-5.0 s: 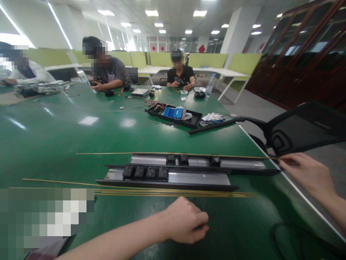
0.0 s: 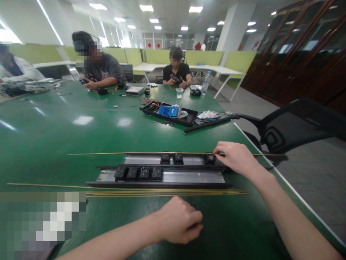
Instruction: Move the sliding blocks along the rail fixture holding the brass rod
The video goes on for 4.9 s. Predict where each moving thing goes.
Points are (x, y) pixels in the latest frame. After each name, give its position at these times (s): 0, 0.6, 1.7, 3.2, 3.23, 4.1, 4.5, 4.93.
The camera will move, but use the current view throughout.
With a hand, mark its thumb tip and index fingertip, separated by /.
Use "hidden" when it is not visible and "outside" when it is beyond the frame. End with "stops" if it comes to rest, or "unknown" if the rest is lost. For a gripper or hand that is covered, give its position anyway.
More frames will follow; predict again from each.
right hand: (218, 153)/(217, 156) (218, 153)/(218, 156) (221, 154)/(220, 156) (228, 154)/(227, 157) (228, 154)/(228, 157) (235, 153)/(236, 156) (235, 153)/(236, 156) (238, 153)/(239, 155)

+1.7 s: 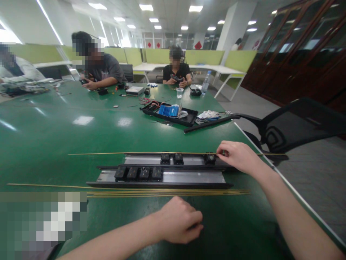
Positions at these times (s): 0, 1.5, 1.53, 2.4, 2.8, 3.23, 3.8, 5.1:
right hand: (221, 154)/(220, 156) (228, 154)/(228, 157) (228, 154)/(228, 157) (235, 153)/(236, 156) (236, 153)/(237, 156) (239, 153)/(240, 155) (240, 154)/(241, 155) (243, 154)/(245, 155)

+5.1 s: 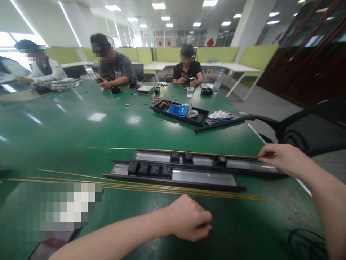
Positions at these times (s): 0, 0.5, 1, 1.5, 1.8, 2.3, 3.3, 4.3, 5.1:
right hand: (259, 158)/(261, 159) (260, 157)/(261, 159) (263, 158)/(263, 159) (269, 158)/(270, 160) (274, 158)/(275, 159) (280, 158)/(279, 159) (285, 159)/(286, 160) (291, 160)/(294, 160) (305, 161)/(306, 161)

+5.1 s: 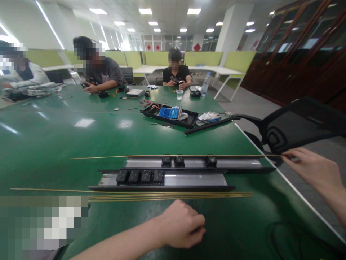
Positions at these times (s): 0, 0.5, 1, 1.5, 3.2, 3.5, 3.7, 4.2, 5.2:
right hand: (283, 156)/(284, 156) (289, 154)/(290, 155) (293, 155)/(295, 157) (302, 156)/(304, 158) unknown

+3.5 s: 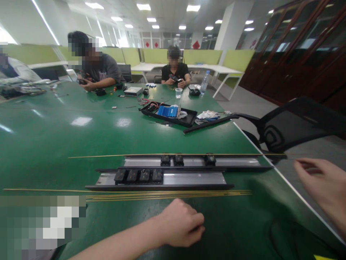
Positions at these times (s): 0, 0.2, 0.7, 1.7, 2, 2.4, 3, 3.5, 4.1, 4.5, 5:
right hand: (295, 161)/(298, 160) (258, 166)/(255, 162) (218, 156)/(213, 156) (218, 155)/(214, 156) (217, 154)/(214, 155) (219, 154)/(215, 155) (218, 156)/(214, 156) (218, 155)/(216, 157) (223, 155)/(222, 157) (224, 154)/(223, 157) (229, 155)/(227, 157)

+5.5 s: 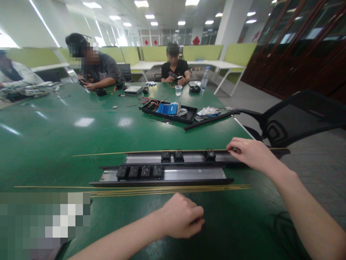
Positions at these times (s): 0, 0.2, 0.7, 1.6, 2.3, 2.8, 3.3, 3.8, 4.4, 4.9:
right hand: (232, 149)/(229, 151) (233, 150)/(231, 151) (234, 149)/(233, 151) (236, 149)/(236, 151) (238, 149)/(237, 150) (239, 150)/(238, 151) (240, 149)/(240, 150) (241, 150)/(244, 150) (244, 149)/(250, 150) (251, 149)/(255, 150)

